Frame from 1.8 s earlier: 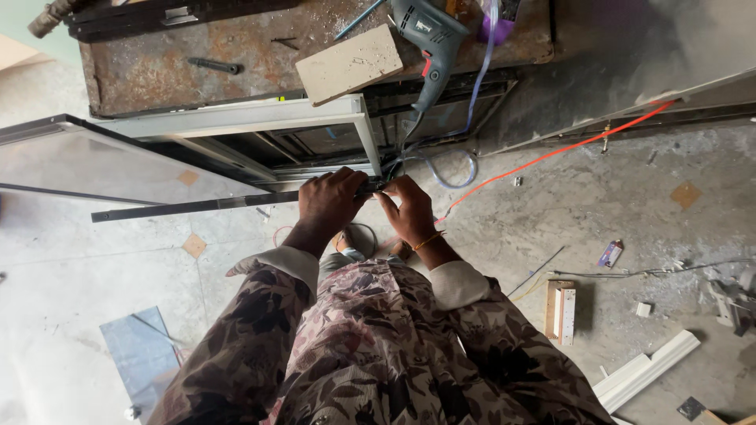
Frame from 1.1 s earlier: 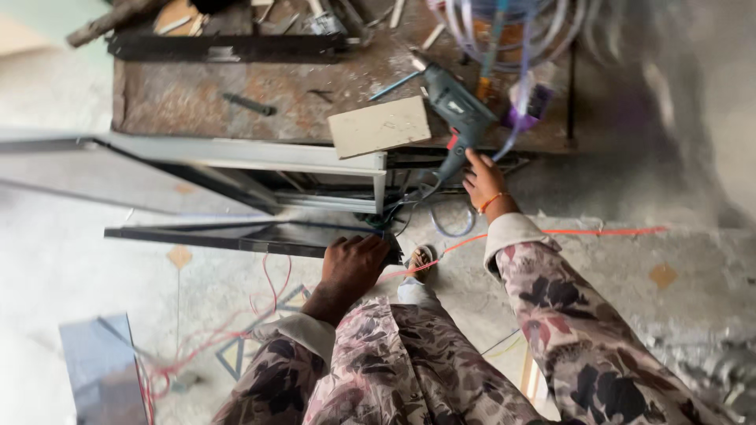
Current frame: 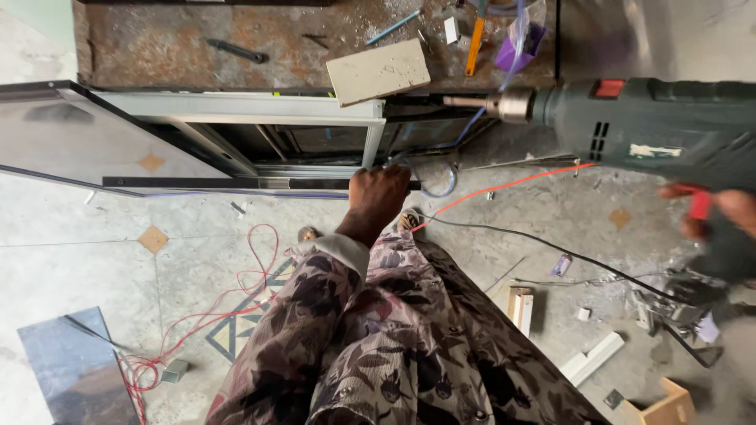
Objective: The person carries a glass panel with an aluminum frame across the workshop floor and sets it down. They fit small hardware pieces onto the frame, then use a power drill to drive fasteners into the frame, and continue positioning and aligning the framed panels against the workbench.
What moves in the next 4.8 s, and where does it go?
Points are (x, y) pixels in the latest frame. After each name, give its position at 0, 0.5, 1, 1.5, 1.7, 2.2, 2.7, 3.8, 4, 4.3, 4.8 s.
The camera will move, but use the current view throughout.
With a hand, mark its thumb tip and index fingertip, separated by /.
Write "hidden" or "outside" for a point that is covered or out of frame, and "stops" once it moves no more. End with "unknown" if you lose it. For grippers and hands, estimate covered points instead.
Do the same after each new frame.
gray corded power drill: (673, 136) (607, 156) (574, 148) (570, 146) (544, 175) (553, 147) (525, 157) (522, 165) (522, 165) (524, 179) (528, 172)
left hand: (407, 188)/(401, 181) (406, 177)/(407, 178) stops
right hand: (686, 207)/(675, 184) (669, 209)/(654, 174) (633, 192)/(623, 143) (628, 194)/(627, 138) (625, 214)/(594, 127) (618, 191)/(614, 104) (592, 202)/(588, 103) (579, 207)/(565, 114) (581, 206)/(567, 115) (587, 214)/(568, 121) (585, 213)/(564, 120)

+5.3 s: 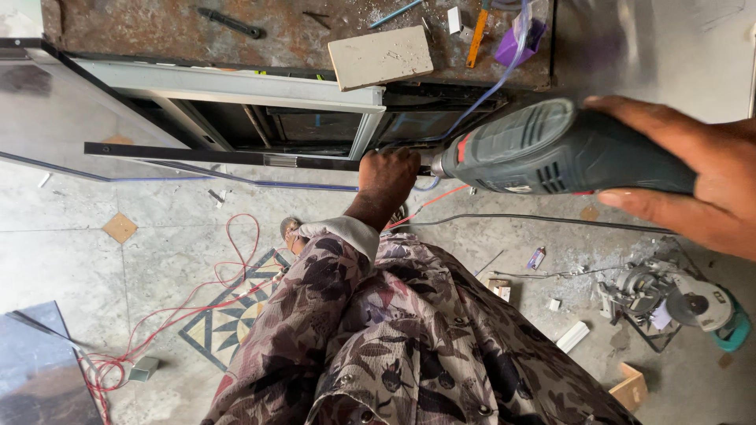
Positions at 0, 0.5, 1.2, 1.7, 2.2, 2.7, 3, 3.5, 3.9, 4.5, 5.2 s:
gray corded power drill: (561, 151) (603, 110) (469, 48) (462, 42) (463, 53) stops
black-framed glass panel: (260, 168) (258, 180) (281, 191) (270, 194) (267, 191) (278, 189) (270, 185) (262, 185) (268, 189) (277, 195) (261, 190)
left hand: (409, 168)/(407, 167) (382, 191)/(387, 180) (296, 187)/(294, 180) (357, 195)/(357, 185) (286, 184)/(286, 175) (233, 193)/(228, 171) (202, 180)/(203, 159) (229, 173)/(238, 159) (238, 180)/(251, 160) (276, 187)/(293, 170) (198, 177)/(215, 151)
right hand: (618, 198)/(605, 106) (626, 152)/(625, 123) (488, 53)/(461, 58) (463, 64)/(484, 50) (382, 201)/(376, 175) (347, 196)/(356, 176) (311, 180)/(302, 161) (294, 178)/(277, 149) (347, 185)/(330, 156) (353, 197)/(333, 166) (384, 192)/(358, 166)

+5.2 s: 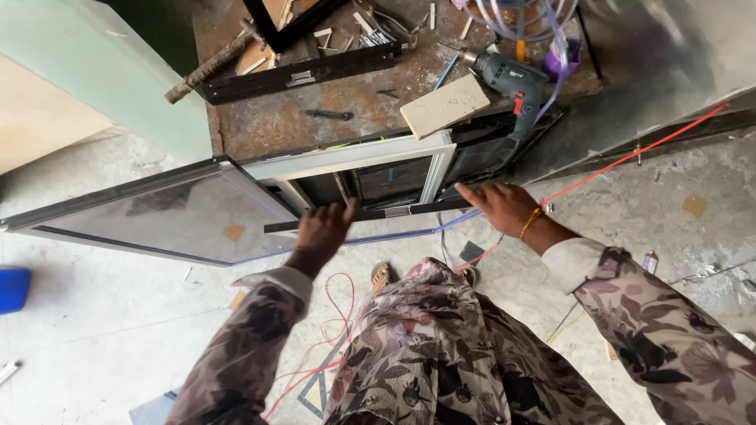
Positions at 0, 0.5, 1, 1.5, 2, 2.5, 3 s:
black-framed glass panel: (387, 221) (390, 223) (386, 226) (437, 251) (537, 307) (607, 313) (708, 400)
left hand: (340, 220)/(352, 197) (307, 234)/(317, 215) (436, 218)/(433, 206) (428, 239)/(416, 209) outside outside/(652, 354) (492, 294)/(498, 271)
right hand: (485, 202)/(460, 185) (481, 208)/(469, 192) (447, 304)/(467, 272) (518, 320)/(552, 289) (604, 325)/(644, 279) (685, 394)/(689, 372) outside

